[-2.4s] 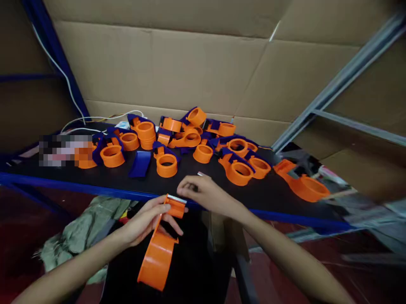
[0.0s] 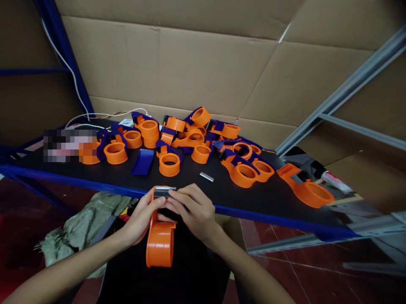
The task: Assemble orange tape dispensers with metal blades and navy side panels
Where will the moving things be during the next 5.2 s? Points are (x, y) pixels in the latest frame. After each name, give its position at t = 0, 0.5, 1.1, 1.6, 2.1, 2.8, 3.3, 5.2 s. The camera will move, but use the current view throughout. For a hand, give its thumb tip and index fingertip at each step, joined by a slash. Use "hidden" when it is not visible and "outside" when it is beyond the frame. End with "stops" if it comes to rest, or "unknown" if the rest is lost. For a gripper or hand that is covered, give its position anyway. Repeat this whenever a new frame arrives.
orange tape dispenser body: (160, 231) (151, 233) (150, 229) (151, 231) (155, 235) (162, 236) (170, 239) (169, 248)
black plastic insert: (163, 193) (161, 189) (159, 187) (158, 188) (159, 193) (164, 190) (165, 199) (174, 204)
small navy clip: hidden hidden (187, 167) (168, 192) (166, 201) (173, 198) (176, 204) hidden
left hand: (168, 197)/(170, 189) (161, 192)/(172, 199) (162, 190)/(171, 194) (164, 194)/(162, 193) (166, 197)/(165, 196) (155, 199)/(171, 184) (164, 217)/(170, 188) (175, 222)/(179, 195)
right hand: (175, 201)/(167, 196) (188, 164)/(179, 158) (184, 179)/(180, 169) (171, 199)/(167, 184) (172, 205)/(168, 191) (215, 170)/(216, 151) (235, 142)/(233, 139) (215, 152)/(217, 152)

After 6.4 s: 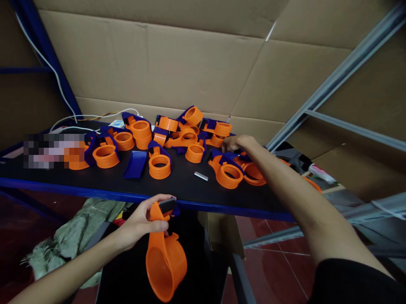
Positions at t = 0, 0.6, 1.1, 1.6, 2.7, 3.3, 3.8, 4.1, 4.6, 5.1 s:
orange tape dispenser body: (164, 253) (153, 251) (140, 248) (142, 260) (157, 225) (159, 224) stops
navy side panel: (136, 165) (136, 165) (136, 165) (133, 166) (156, 202) (159, 202) (161, 201) (171, 195) (163, 203) (170, 219)
black plastic insert: (167, 206) (156, 201) (154, 196) hidden hidden hidden hidden hidden hidden hidden
black plastic insert: hidden (220, 131) (179, 159) (186, 163) stops
left hand: (166, 220)/(171, 197) (151, 216)/(165, 194) (141, 187)/(167, 188) (141, 210)/(155, 214) (137, 195)/(146, 185) (144, 195)/(149, 188) (147, 194)/(151, 190) (146, 197)/(149, 191) (148, 197)/(150, 190) (162, 238)/(151, 197)

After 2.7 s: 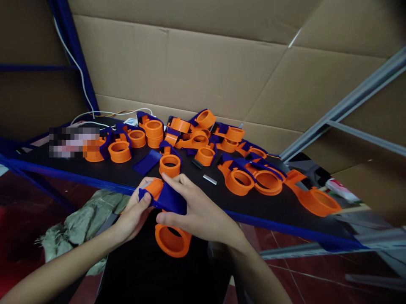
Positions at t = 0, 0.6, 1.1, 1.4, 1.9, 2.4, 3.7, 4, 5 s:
orange tape dispenser body: (168, 221) (170, 221) (172, 221) (174, 220) (173, 221) (172, 219) (168, 208) (223, 172) (241, 149)
navy side panel: (167, 199) (170, 200) (172, 199) (182, 194) (173, 201) (181, 217) (166, 193) (210, 154) hidden
left hand: (149, 191)/(157, 183) (156, 191)/(159, 186) (158, 191)/(161, 188) (158, 194)/(159, 188) (159, 194)/(161, 188) (171, 235)/(163, 194) (151, 186)/(149, 176) (161, 189)/(170, 182) (174, 208)/(183, 214)
right hand: (158, 218)/(159, 174) (162, 213)/(164, 177) (162, 210)/(164, 178) (171, 206)/(173, 173) (163, 213)/(166, 178) (176, 219)/(167, 186) (179, 206)/(164, 186) (223, 165)/(219, 153) (236, 146)/(237, 143)

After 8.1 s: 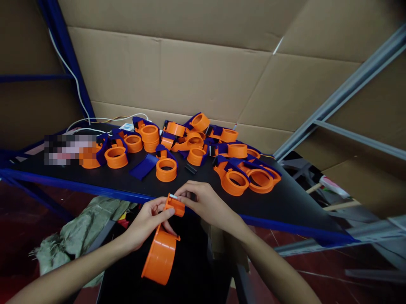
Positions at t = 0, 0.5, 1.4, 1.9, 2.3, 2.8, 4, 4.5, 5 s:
orange tape dispenser body: (162, 243) (162, 228) (167, 231) (166, 229) (168, 231) (162, 230) (147, 236) (156, 235) (153, 235)
serrated metal blade: (176, 198) (169, 186) (167, 186) (165, 186) (166, 187) (163, 185) (158, 186) stops
black plastic insert: (190, 170) (193, 170) (170, 191) (181, 193) (181, 190) (163, 191) (159, 192) stops
small navy clip: hidden hidden hidden hidden hidden hidden (184, 168) (179, 197) (171, 196)
left hand: (175, 207)/(177, 204) (167, 196)/(169, 195) (169, 198)/(169, 194) (166, 195)/(169, 192) (168, 197)/(169, 193) (165, 198)/(166, 191) (154, 190)/(169, 201) (160, 193)/(167, 197) (160, 192)/(165, 197)
right hand: (179, 197)/(176, 199) (196, 173)/(193, 170) (180, 195)/(178, 187) (188, 195)/(180, 184) (180, 194)/(183, 182) (178, 195)/(174, 189) (189, 170)/(179, 164) (175, 188)/(169, 181) (173, 202)/(167, 183)

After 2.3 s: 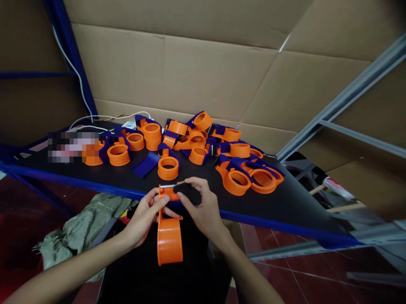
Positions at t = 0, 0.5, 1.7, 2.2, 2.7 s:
orange tape dispenser body: (169, 229) (163, 228) (148, 233) (158, 233) (155, 233)
black plastic insert: (183, 189) (166, 190) (161, 190) stops
small navy clip: hidden hidden (186, 167) (181, 196) (173, 195)
left hand: (170, 195)/(171, 192) (167, 196)/(168, 189) (156, 188)/(171, 200) (162, 192)/(169, 195) (162, 190)/(167, 196)
right hand: (182, 193)/(186, 181) (180, 194)/(176, 187) (191, 169)/(181, 163) (177, 187)/(172, 179) (175, 201)/(169, 182)

